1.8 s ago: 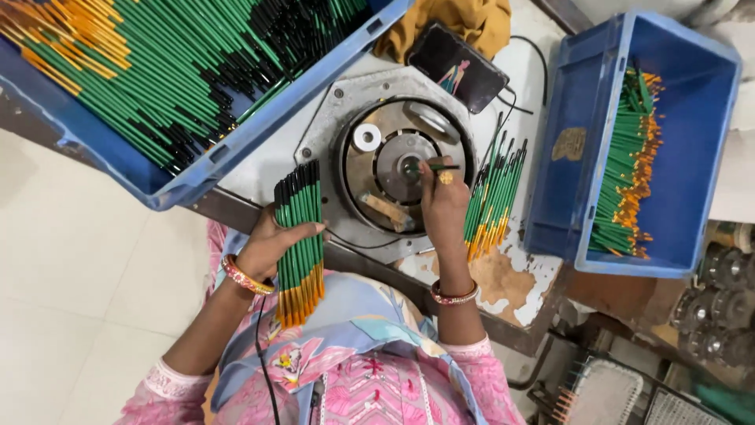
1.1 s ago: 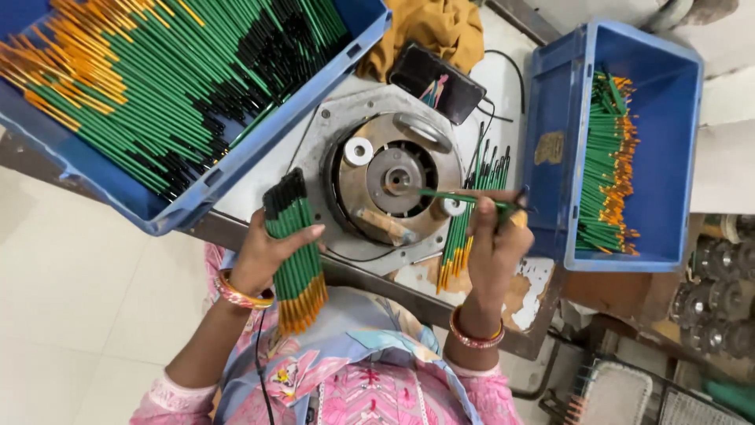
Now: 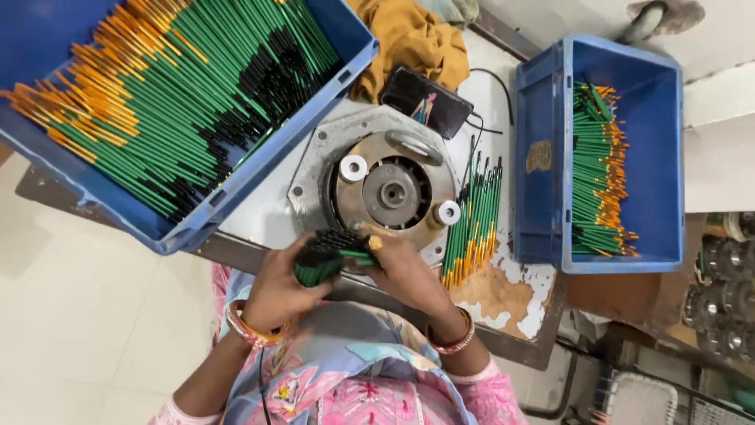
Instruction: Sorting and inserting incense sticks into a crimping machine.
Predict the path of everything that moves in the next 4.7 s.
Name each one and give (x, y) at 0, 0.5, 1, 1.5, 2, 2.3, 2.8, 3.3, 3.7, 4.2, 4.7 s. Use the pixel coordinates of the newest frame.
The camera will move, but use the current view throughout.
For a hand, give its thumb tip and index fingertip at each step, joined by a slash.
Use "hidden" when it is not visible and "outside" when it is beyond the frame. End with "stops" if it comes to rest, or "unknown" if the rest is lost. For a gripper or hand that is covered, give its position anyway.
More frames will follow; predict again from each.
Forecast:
bundle of green sticks with orange and black ends: (316, 266) (296, 278) (294, 282) (314, 275) (300, 272) (296, 275) (313, 262) (297, 270) (294, 266) (313, 257) (296, 267)
small bunch of green sticks: (360, 254) (408, 195) (398, 194) (362, 262) (408, 197) (401, 199) (362, 250) (400, 187) (399, 186) (364, 242) (402, 186)
left hand: (333, 277)/(328, 240) (305, 252)/(309, 246) (314, 264)/(313, 250) (338, 288)/(338, 255) (307, 246)/(312, 242) (310, 249)/(311, 242) (335, 273)/(330, 244) (314, 249)/(313, 243) (312, 252)/(306, 244) (331, 268)/(329, 236) (310, 246)/(312, 233)
right hand: (372, 247)/(372, 230) (404, 203)/(409, 190) (399, 200)/(401, 188) (357, 273)/(363, 254) (408, 206)/(409, 191) (401, 204)/(409, 191) (365, 251)/(369, 232) (402, 198)/(409, 186) (398, 193)/(405, 185) (360, 250)/(360, 237) (405, 198)/(412, 177)

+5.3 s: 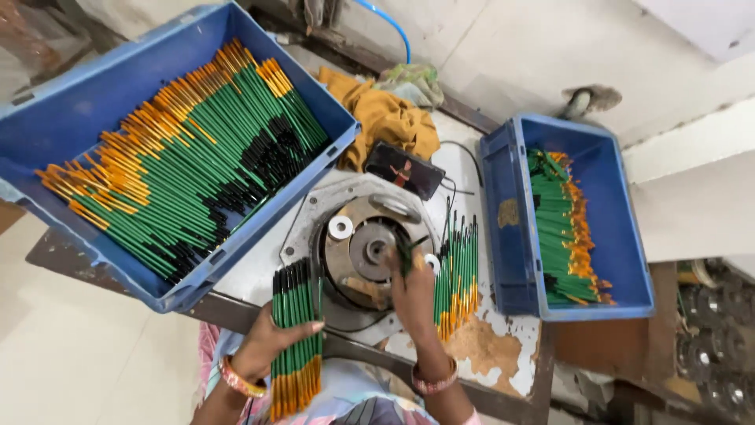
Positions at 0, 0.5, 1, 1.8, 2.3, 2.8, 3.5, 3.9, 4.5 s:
bundle of green sticks with orange and black ends: (296, 339) (294, 329) (296, 330) (294, 326) (295, 326) (302, 310) (292, 324) (296, 328) (292, 336)
small bunch of green sticks: (405, 256) (392, 246) (381, 250) (405, 250) (384, 250) (365, 285) (383, 245) (387, 247) (392, 259)
left hand: (318, 320)/(314, 306) (312, 303)/(310, 298) (305, 304)/(308, 294) (315, 302)/(312, 299) (308, 302)/(311, 298) (321, 322)/(321, 302) (311, 305)/(305, 300) (314, 312)/(312, 302) (311, 312)/(309, 306)
right hand: (387, 258)/(392, 245) (399, 258)/(405, 250) (384, 259)/(392, 240) (406, 255)/(408, 243) (385, 261)/(395, 241) (362, 284)/(365, 269) (387, 259)/(392, 238) (386, 261)/(391, 241) (403, 267)/(409, 249)

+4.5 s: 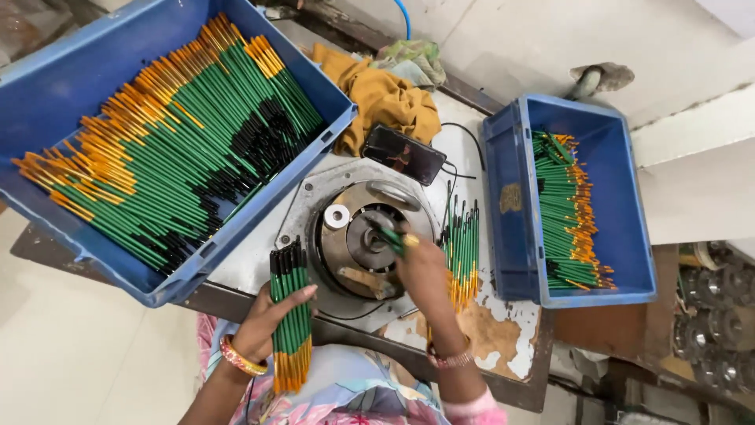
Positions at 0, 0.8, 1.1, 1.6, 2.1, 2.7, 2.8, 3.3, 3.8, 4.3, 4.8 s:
bundle of green sticks with orange and black ends: (290, 316) (295, 322) (307, 317) (284, 315) (287, 315) (291, 316) (306, 310) (294, 314) stops
small bunch of green sticks: (392, 238) (401, 243) (382, 279) (485, 257) (391, 247) (400, 273) (355, 302) (390, 239) (389, 239) (446, 268) (388, 240)
left hand: (309, 292)/(306, 286) (314, 308)/(313, 294) (329, 322)/(331, 294) (302, 294)/(300, 293) (306, 298)/(300, 298) (315, 316)/(310, 300) (323, 324)/(319, 301) (307, 298)/(310, 293) (307, 301)/(309, 296) (324, 308)/(322, 299) (313, 298)/(311, 291)
right hand: (402, 247)/(409, 229) (386, 247)/(393, 233) (357, 295)/(363, 283) (454, 250)/(461, 250) (390, 251)/(392, 236) (376, 266)/(379, 255) (354, 294)/(359, 278) (392, 251)/(396, 229) (390, 248)/(396, 232) (411, 267)/(411, 261) (391, 255)/(401, 237)

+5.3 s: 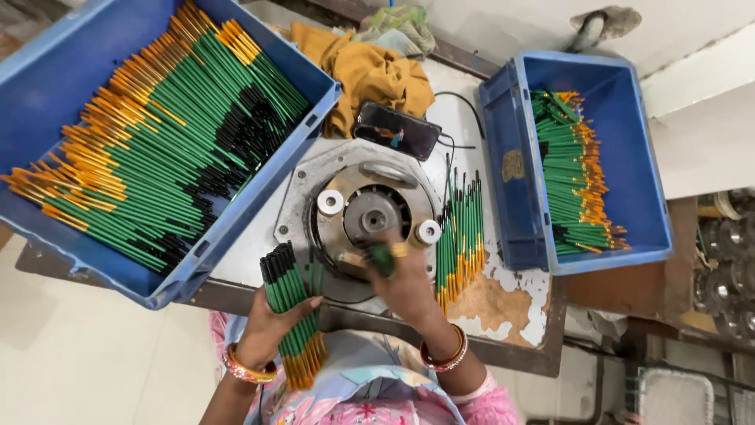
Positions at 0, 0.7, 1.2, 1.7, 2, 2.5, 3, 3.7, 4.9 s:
small bunch of green sticks: (381, 257) (382, 227) (386, 226) (416, 236) (378, 224) (384, 221) (427, 242) (377, 224) (378, 222)
left hand: (314, 301)/(310, 292) (304, 290)/(302, 290) (308, 301)/(304, 288) (303, 285)/(301, 281) (302, 285)/(304, 280) (307, 294)/(306, 283) (308, 287)/(308, 276) (302, 291)/(303, 283) (314, 295)/(311, 281)
right hand: (362, 262)/(372, 242) (387, 240)/(391, 213) (383, 239)/(392, 216) (401, 241)/(407, 226) (384, 238)/(387, 212) (384, 236)/(389, 215) (401, 245)/(400, 231) (381, 234)/(388, 215) (380, 238)/(387, 214)

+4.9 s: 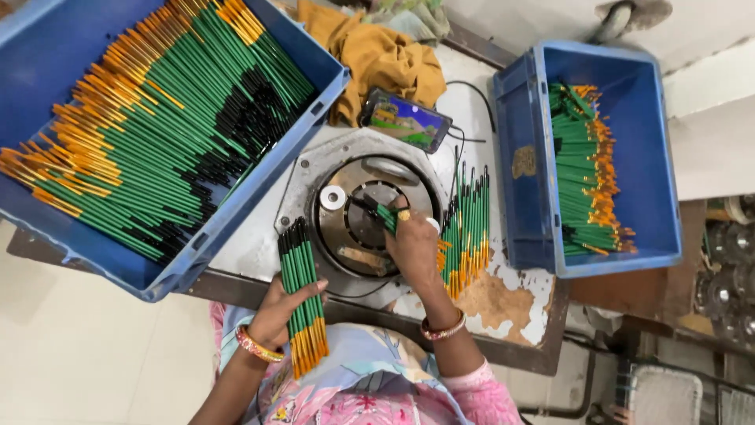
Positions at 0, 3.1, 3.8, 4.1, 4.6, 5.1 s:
small bunch of green sticks: (386, 216) (584, 184) (575, 212) (568, 222) (575, 234) (570, 230)
thick bundle of green sticks with orange and black ends: hidden (140, 162) (103, 156) (80, 164) (113, 153) (151, 183)
left hand: (320, 288)/(316, 273) (160, 163)/(171, 135) (163, 171)/(168, 160) (145, 197)/(162, 164) (147, 156)/(122, 128) (173, 190)/(166, 175)
right hand: (387, 232)/(395, 209) (560, 184)/(560, 186) (546, 202)/(555, 205) (544, 207)/(552, 211) (544, 213)/(551, 218) (540, 213)/(547, 218)

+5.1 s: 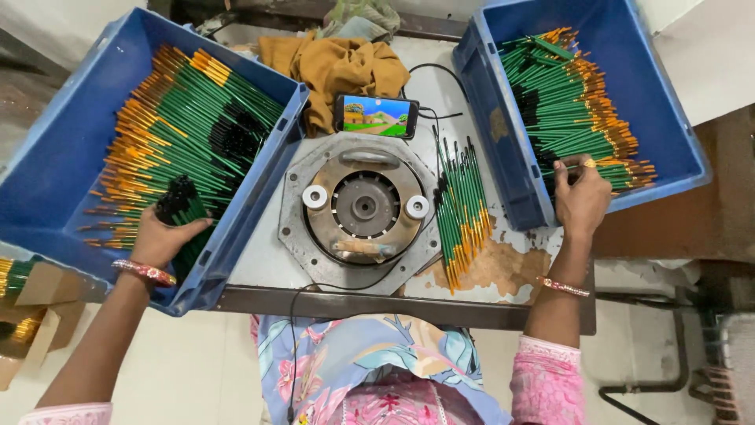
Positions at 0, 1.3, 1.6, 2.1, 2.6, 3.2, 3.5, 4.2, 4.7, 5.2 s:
thick bundle of green sticks with orange and black ends: (185, 218) (343, 307) (330, 307) (314, 327) (309, 320) (314, 310) (303, 291) (318, 301) (314, 292) (314, 265)
few green sticks with orange tips: hidden hidden hidden (435, 218) (391, 212) (400, 248) (422, 206) (385, 196) (371, 244) (375, 185)
left hand: (205, 220)/(197, 209) (364, 286)/(361, 253) (353, 294)/(350, 256) (316, 282)/(323, 280) (311, 284)/(312, 281) (336, 294)/(319, 263) (323, 273)/(311, 251) (327, 281)/(322, 268) (338, 288)/(329, 243) (322, 254)/(315, 243)
right hand: (557, 162)/(566, 166) (319, 258)/(315, 250) (339, 273)/(344, 246) (459, 209)/(458, 206) (385, 211)/(390, 209) (371, 237)/(374, 232) (397, 219)/(400, 212) (379, 200)/(384, 195) (370, 253)/(366, 239) (381, 192)/(380, 176)

